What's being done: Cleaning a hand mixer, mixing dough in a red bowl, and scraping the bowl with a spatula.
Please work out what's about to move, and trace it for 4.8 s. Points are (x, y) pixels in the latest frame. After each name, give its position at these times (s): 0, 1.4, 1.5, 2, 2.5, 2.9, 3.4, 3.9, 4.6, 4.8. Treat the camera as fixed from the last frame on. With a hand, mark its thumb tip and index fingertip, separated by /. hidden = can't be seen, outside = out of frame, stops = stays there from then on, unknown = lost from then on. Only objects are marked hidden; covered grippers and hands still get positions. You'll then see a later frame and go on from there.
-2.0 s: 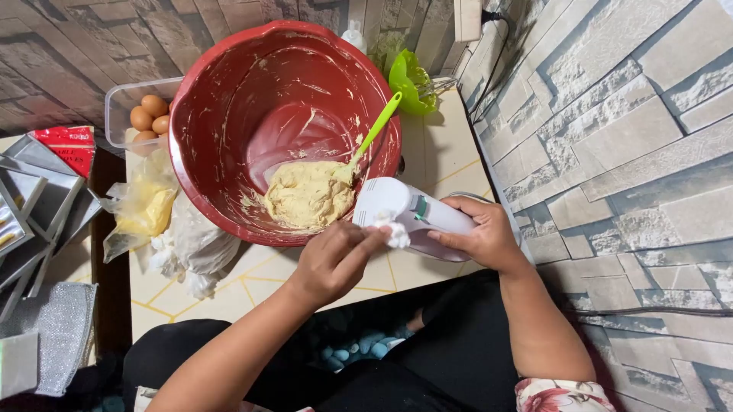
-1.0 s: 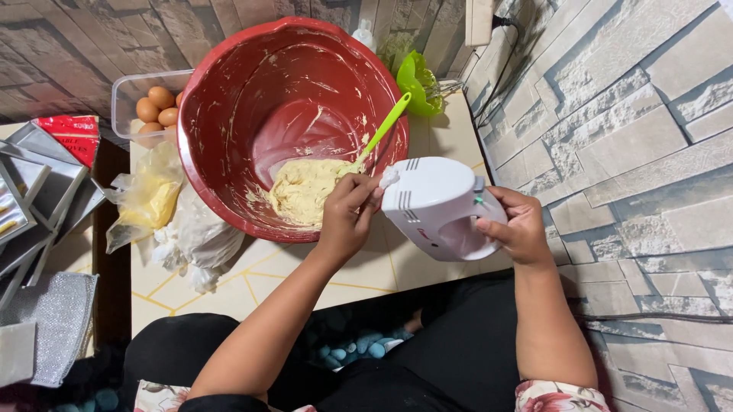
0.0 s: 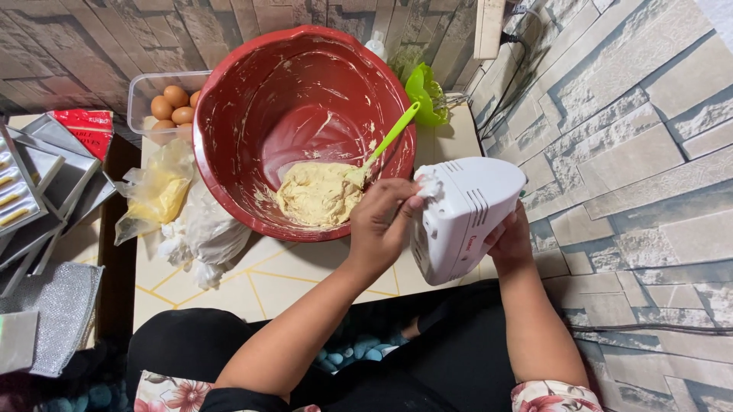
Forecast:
white hand mixer: (464, 217) (464, 207) (465, 207) (448, 207) (452, 191) (446, 228) (452, 231) (465, 231) (480, 231) (488, 208)
crumpled white tissue: (428, 187) (417, 188) (429, 217) (449, 183) (445, 244) (442, 193) (450, 235) (461, 246) (384, 270) (373, 287)
left hand: (417, 196)/(419, 196) (411, 199)/(411, 202) (425, 222)/(421, 221) (434, 190)/(439, 181) (430, 235)/(428, 238) (443, 208)/(438, 211) (444, 241)/(439, 233) (454, 243)/(453, 240) (381, 270)/(377, 273) (363, 278)/(363, 281)
right hand: (517, 212)/(492, 222) (520, 197)/(492, 231) (518, 198)/(488, 233) (476, 212)/(469, 212) (483, 204)/(480, 204) (435, 233)/(435, 211) (427, 259)/(436, 214) (433, 281)/(448, 206) (485, 264)/(484, 214) (475, 228)/(490, 201)

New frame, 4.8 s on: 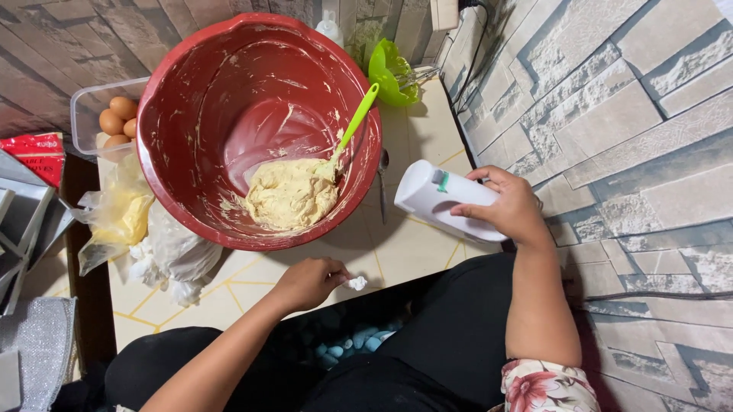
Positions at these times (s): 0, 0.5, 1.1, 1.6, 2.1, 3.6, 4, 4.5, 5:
white hand mixer: (447, 203) (437, 184) (445, 174) (437, 170) stops
crumpled white tissue: (357, 283) (341, 280) stops
metal mixer beater: (411, 78) (411, 78) (411, 78) (411, 78) (411, 78) (391, 75) (396, 68) (396, 76) (400, 76)
left hand: (343, 277)/(344, 279) (333, 279)/(339, 270) (323, 279)/(327, 265) (314, 287)/(314, 265) (314, 294)/(316, 270) (315, 303)/(318, 271) (315, 301)/(319, 270) stops
right hand: (452, 213)/(466, 183) (432, 174)/(449, 161) (439, 166)/(449, 162) (404, 100)/(398, 108) (401, 87)/(409, 100) (408, 45)/(427, 47) (418, 43)/(414, 35) (424, 65)/(426, 59) (426, 69)/(434, 66)

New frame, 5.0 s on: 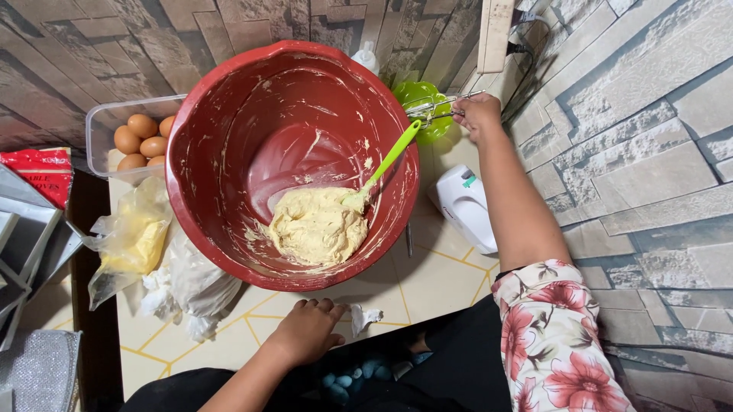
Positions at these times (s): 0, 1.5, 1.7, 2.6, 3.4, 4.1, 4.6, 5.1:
white hand mixer: (467, 208) (467, 208) (467, 208) (467, 209) (485, 211) (485, 218) stops
metal mixer beater: (431, 108) (464, 223) (424, 274) (369, 266) (339, 277) (334, 299) (357, 275) (361, 294)
left hand: (342, 339)/(345, 307) (392, 289)/(408, 275) (417, 280)/(428, 256) (360, 257)/(370, 268) (356, 266)/(373, 274) (367, 284)/(381, 284) (361, 272)/(383, 271) (356, 250)/(366, 251)
right hand: (456, 102)/(465, 100) (503, 224)/(495, 224) (455, 267)/(448, 262) (461, 212)/(484, 197) (540, 211)/(542, 199) (502, 245)/(505, 225) (510, 260)/(509, 233) (511, 274)/(507, 242)

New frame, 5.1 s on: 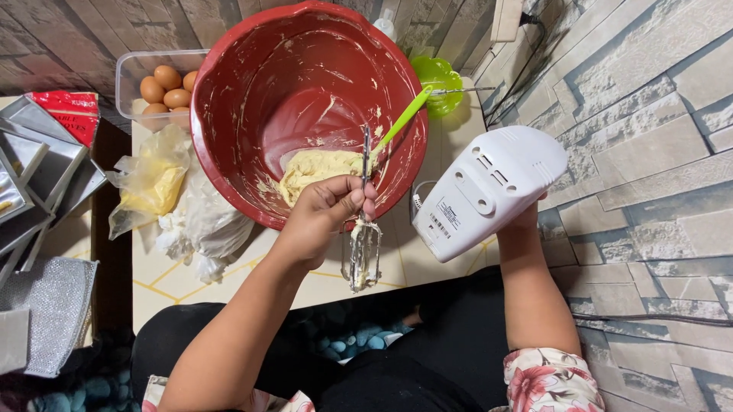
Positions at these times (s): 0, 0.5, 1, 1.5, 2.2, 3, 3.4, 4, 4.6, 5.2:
white hand mixer: (487, 191) (489, 189) (481, 192) (459, 187) (438, 193) (416, 211) (422, 204) (445, 200) (597, 172) (608, 170)
metal mixer beater: (364, 229) (356, 219) (353, 213) (338, 212) (330, 210) (304, 198) (313, 195) (336, 188) (485, 123) (496, 113)
left hand: (363, 190)/(372, 192) (352, 175)/(360, 174) (369, 205)/(387, 209) (358, 202)/(371, 206) (352, 204)/(369, 207) (349, 187)/(358, 193) (347, 184)/(356, 200) (374, 193)/(380, 188) (442, 181)/(462, 164) (361, 295)/(369, 289)
right hand: (506, 241)/(505, 214) (500, 256)/(496, 225) (507, 212)/(503, 180) (498, 210)/(490, 174) (463, 208)/(469, 177) (447, 192)/(442, 197) (443, 215)/(447, 189) (468, 215)/(473, 181) (629, 212)/(604, 190) (637, 206)/(609, 170)

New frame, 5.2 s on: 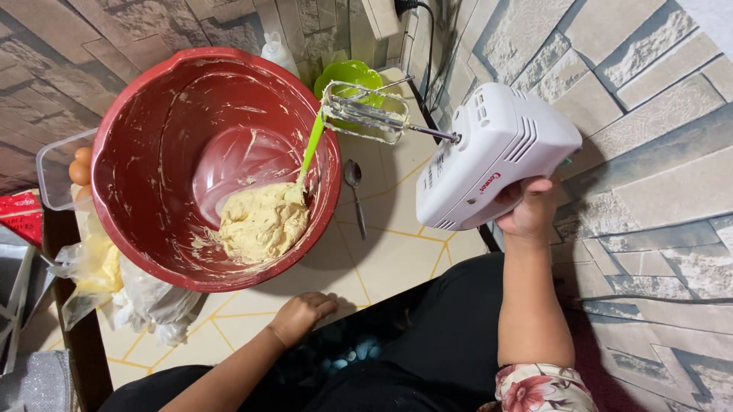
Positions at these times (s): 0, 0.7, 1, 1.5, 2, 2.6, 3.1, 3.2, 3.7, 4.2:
white hand mixer: (496, 157) (497, 152) (512, 150) (521, 136) (510, 144) (456, 166) (426, 200) (426, 206) (412, 219) (414, 217)
metal mixer beater: (381, 117) (391, 101) (416, 101) (417, 87) (417, 107) (354, 134) (311, 246) (315, 266) (305, 285) (305, 280)
metal mixer beater: (372, 90) (378, 87) (380, 86) (383, 85) (388, 58) (304, 190) (283, 244) (263, 264) (251, 269) (251, 265)
left hand: (329, 316)/(336, 309) (356, 251)/(368, 250) (372, 117)/(371, 116) (386, 90)/(384, 91) (400, 42)/(409, 53) (341, 171)/(336, 166) (301, 240)/(306, 234) (294, 241)/(299, 240) (293, 249)/(304, 246) (295, 252)/(303, 249)
right hand: (544, 186)/(519, 147) (555, 177)/(523, 180) (566, 176)/(534, 158) (580, 158)/(551, 120) (583, 162)/(543, 129) (517, 181)/(485, 167) (476, 217)/(452, 179) (473, 222)/(451, 176) (457, 241)/(436, 192) (458, 243)/(433, 182)

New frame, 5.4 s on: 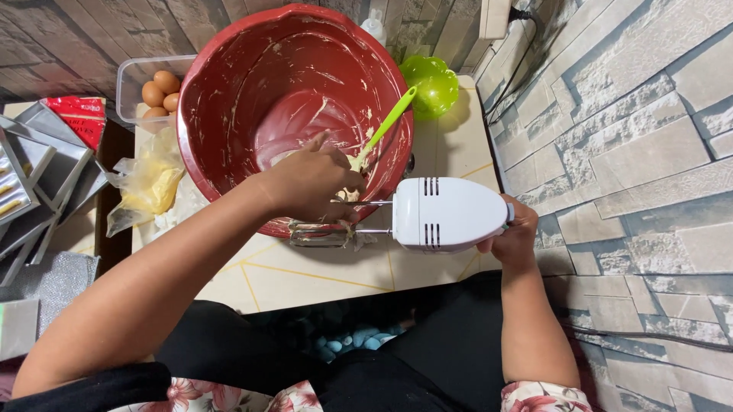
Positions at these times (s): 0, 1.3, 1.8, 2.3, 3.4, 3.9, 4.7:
white hand mixer: (450, 214) (456, 200) (448, 204) (442, 198) (429, 211) (439, 167) (519, 155)
metal mixer beater: (332, 233) (342, 202) (327, 198) (320, 185) (320, 212) (344, 153) (408, 105)
metal mixer beater: (332, 204) (345, 175) (334, 168) (327, 159) (344, 186) (352, 133) (412, 86)
left hand: (354, 217)/(356, 193) (247, 167)/(304, 168) (253, 161)/(292, 160) (235, 151)/(287, 148) (366, 166)/(353, 86) (244, 165)/(213, 112) (254, 193)/(246, 151)
right hand: (483, 254)/(485, 210) (477, 242)/(489, 203) (464, 248)/(482, 205) (471, 229)/(477, 211) (502, 249)/(488, 201) (456, 197)/(517, 144) (633, 168)/(566, 145)

